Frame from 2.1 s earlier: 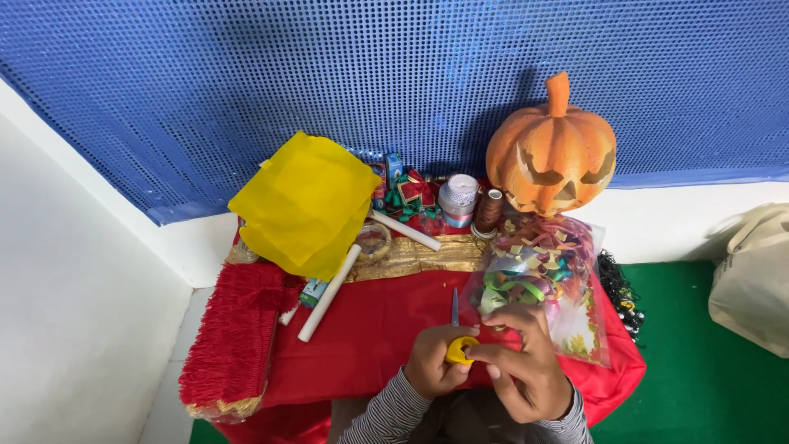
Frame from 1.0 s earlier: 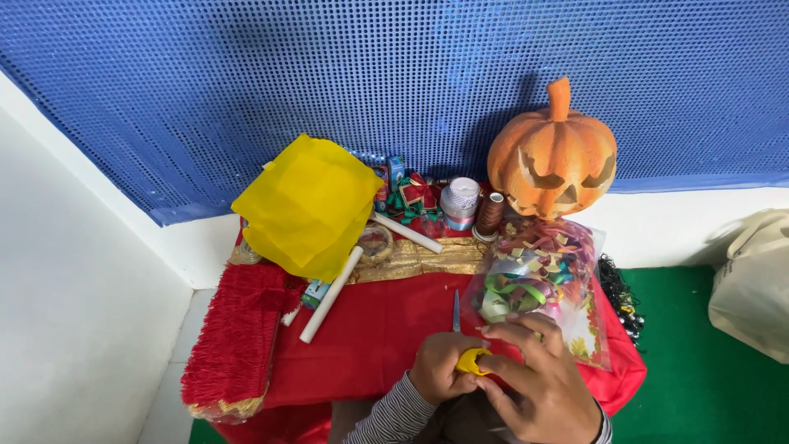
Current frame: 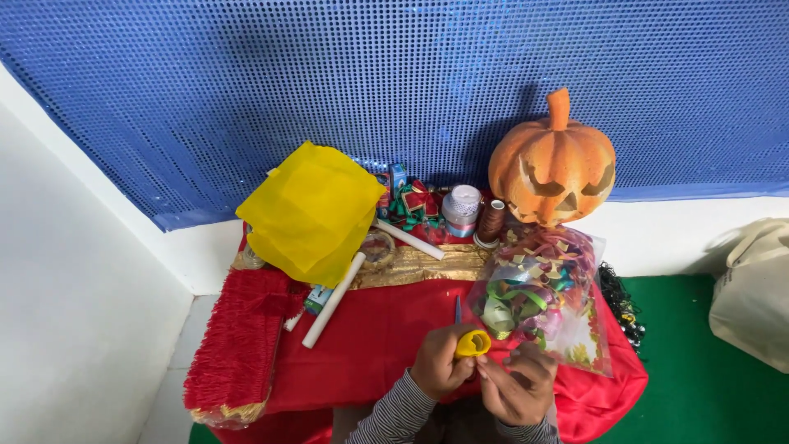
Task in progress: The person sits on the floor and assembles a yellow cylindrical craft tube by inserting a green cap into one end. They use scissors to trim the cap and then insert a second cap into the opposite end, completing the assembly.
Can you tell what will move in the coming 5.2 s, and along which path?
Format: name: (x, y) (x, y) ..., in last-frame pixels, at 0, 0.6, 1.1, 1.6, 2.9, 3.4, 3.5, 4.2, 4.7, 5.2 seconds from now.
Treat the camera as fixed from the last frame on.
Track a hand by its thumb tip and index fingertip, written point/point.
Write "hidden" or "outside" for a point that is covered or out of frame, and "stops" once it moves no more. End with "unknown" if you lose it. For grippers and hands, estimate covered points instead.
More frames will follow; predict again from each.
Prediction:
yellow rolled craft tube: (471, 344) (468, 342) (466, 349) (463, 349) (456, 347) (463, 341) (465, 339) (464, 340) (460, 340) (448, 350)
left hand: (474, 358)/(477, 330) (471, 360)/(475, 329) (473, 365)/(474, 334) (468, 362)/(475, 340) (466, 355)/(445, 327) (466, 362)/(458, 342) (460, 354)/(456, 342) (456, 355)/(458, 339) (451, 354)/(453, 343) (445, 358)/(442, 354)
right hand: (483, 365)/(484, 358) (481, 361)/(479, 345) (486, 355)/(472, 345) (481, 351)/(467, 349) (481, 348)/(475, 344) (469, 356)/(462, 346) (470, 354)/(462, 341) (469, 352)/(486, 333) (465, 353)/(473, 344) (462, 366)/(459, 351)

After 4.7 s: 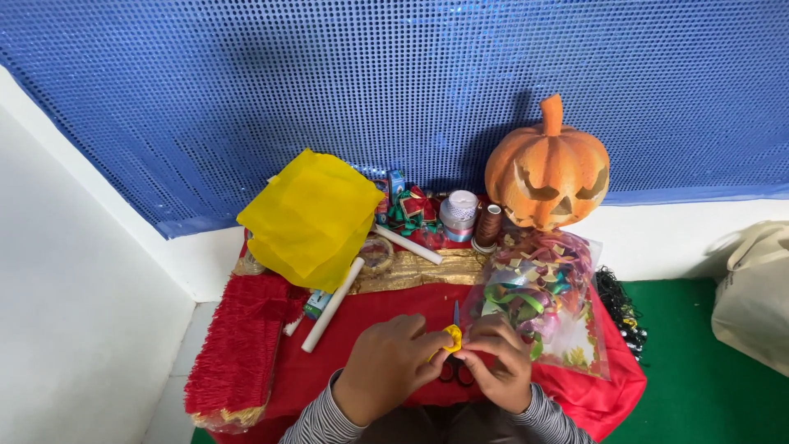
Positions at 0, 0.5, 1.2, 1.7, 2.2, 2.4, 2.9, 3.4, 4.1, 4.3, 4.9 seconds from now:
left hand: (442, 353)/(444, 342) (436, 357)/(434, 354) (435, 364)/(437, 359) (444, 367)/(445, 357) (444, 364)/(441, 342) (447, 369)/(446, 346) (445, 349)/(444, 335) (437, 341)/(452, 332) (449, 355)/(447, 342) (444, 352)/(448, 339) (453, 357)/(453, 344)
right hand: (456, 352)/(463, 344) (452, 365)/(450, 350) (452, 365)/(447, 358) (455, 365)/(451, 359) (457, 363)/(454, 355) (465, 361)/(455, 356) (453, 347)/(449, 334) (460, 344)/(460, 331) (464, 340)/(453, 318) (461, 342)/(454, 329) (455, 353)/(456, 349)

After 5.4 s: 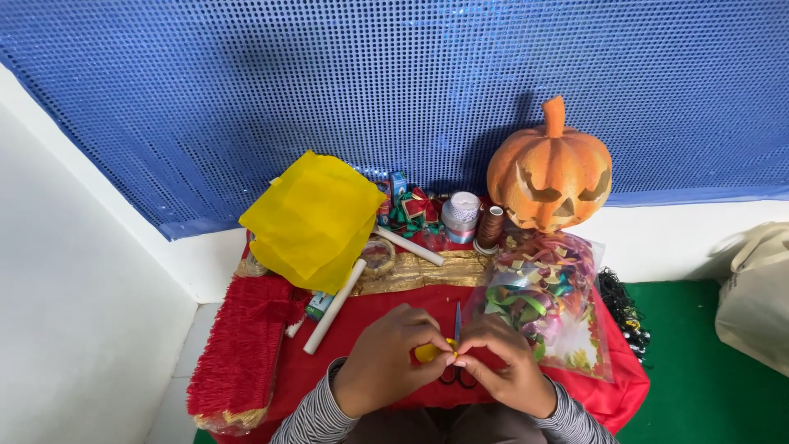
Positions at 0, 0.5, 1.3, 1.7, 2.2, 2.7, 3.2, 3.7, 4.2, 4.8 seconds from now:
yellow rolled craft tube: (433, 352) (436, 348) (434, 316) (412, 316) (415, 317) (423, 303) (397, 335) (401, 329) (404, 322) (404, 318)
left hand: (453, 357)/(448, 354) (450, 347)/(447, 340) (439, 306)/(459, 309) (402, 281)/(420, 286) (413, 285)/(425, 288) (430, 296)/(442, 304) (403, 324)/(416, 335) (407, 321)/(419, 328) (405, 315)/(420, 321) (403, 309)/(418, 318)
right hand: (454, 360)/(456, 352) (458, 355)/(467, 345) (466, 382)/(458, 378) (490, 351)/(486, 341) (496, 331)/(489, 324) (502, 310)/(498, 298) (430, 226)/(425, 219) (402, 233)/(394, 230) (400, 221)/(395, 215) (419, 200)/(418, 195)

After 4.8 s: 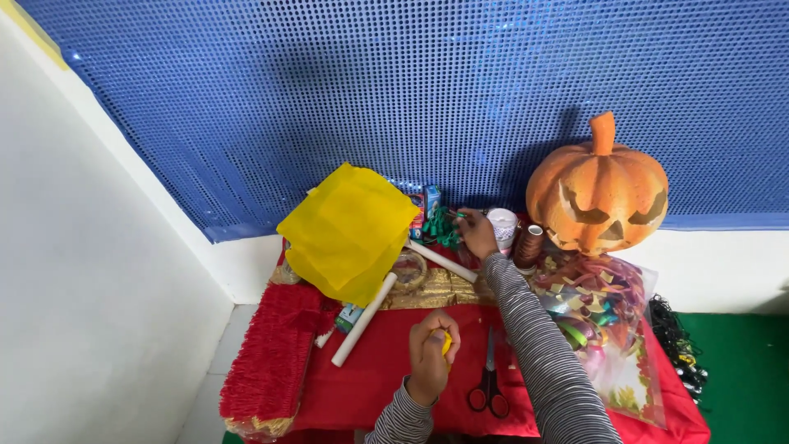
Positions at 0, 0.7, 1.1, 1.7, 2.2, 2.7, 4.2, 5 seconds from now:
left hand: (443, 332)/(458, 343) (441, 334)/(456, 346) (442, 334)/(457, 346) (450, 338)/(465, 356) (452, 341)/(466, 358) (449, 342)/(463, 358) (459, 336)/(470, 353) (449, 331)/(461, 350)
right hand: (459, 216)/(458, 211) (465, 206)/(472, 203) (443, 222)/(443, 218) (458, 224)/(469, 196) (464, 243)/(442, 206) (450, 227)/(453, 202) (442, 240)/(441, 242) (491, 352)/(489, 343)

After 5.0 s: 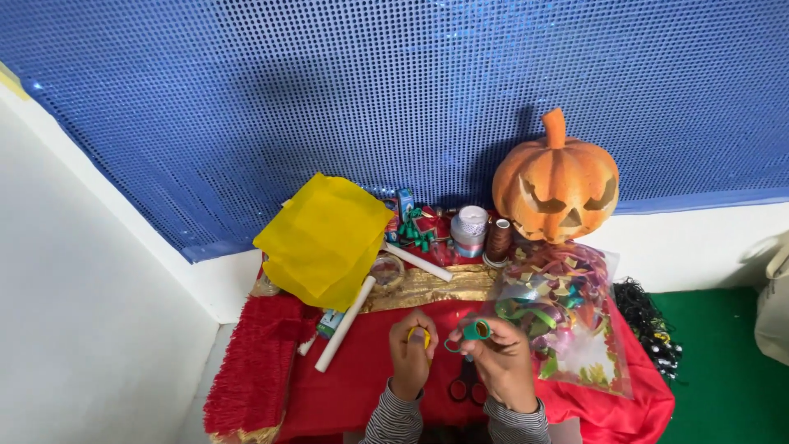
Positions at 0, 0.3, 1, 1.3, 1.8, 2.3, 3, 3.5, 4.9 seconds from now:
yellow rolled craft tube: (419, 337) (431, 344) (443, 351) (445, 350) (441, 353) (440, 356) (439, 350) (438, 346) (401, 370)
green conical cap: (476, 329) (467, 328) (460, 328) (463, 333) (450, 327) (449, 322) (463, 332) (454, 313) (499, 411)
left hand: (423, 325)/(435, 343) (435, 333)/(443, 349) (444, 334)/(450, 356) (445, 334)/(455, 351) (440, 333)/(466, 342) (443, 341)/(455, 351) (435, 334)/(450, 348) (434, 331)/(447, 350) (440, 389)/(444, 387)
right hand: (461, 341)/(460, 333) (458, 344)/(458, 331) (458, 343)/(460, 326) (460, 348)/(463, 329) (452, 345)/(455, 323) (443, 346)/(447, 335) (441, 353)/(443, 336) (445, 333)/(451, 333) (470, 406)/(480, 407)

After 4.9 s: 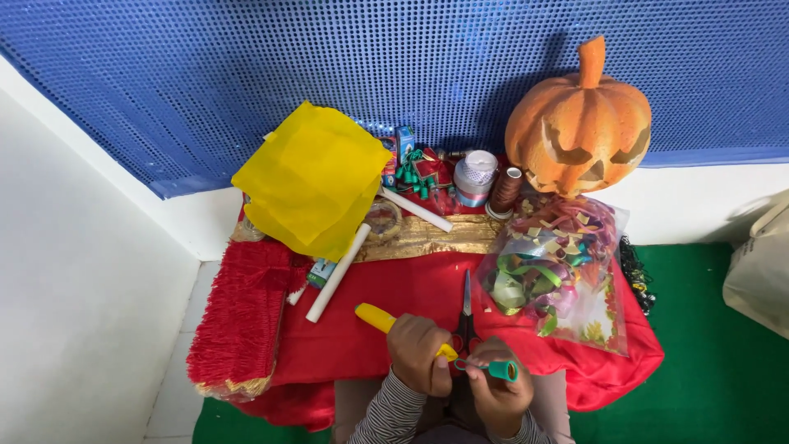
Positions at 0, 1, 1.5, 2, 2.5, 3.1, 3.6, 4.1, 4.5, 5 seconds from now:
yellow rolled craft tube: (402, 331) (403, 330) (404, 329) (404, 328) (404, 325) (404, 324) stops
green conical cap: (501, 370) (492, 377) (482, 372) (471, 363) (479, 360) (456, 360) (448, 354) (444, 360) (449, 365) hidden
left hand: (446, 354)/(445, 347) (443, 357)/(451, 348) (438, 354)/(447, 351) (443, 349)/(454, 347) (442, 341)/(451, 344) (438, 340)/(451, 344) (435, 337)/(448, 342) (434, 344)/(445, 343) (439, 354)/(446, 350) (458, 341)/(448, 354)
right hand: (471, 365)/(481, 366) (463, 360)/(469, 363) (457, 357)/(456, 362) (450, 354)/(452, 358) (468, 370)/(495, 335) (457, 369)/(461, 355) (452, 368)/(457, 347) (448, 369)/(444, 347) (455, 373)/(456, 364) (461, 366)/(465, 361)

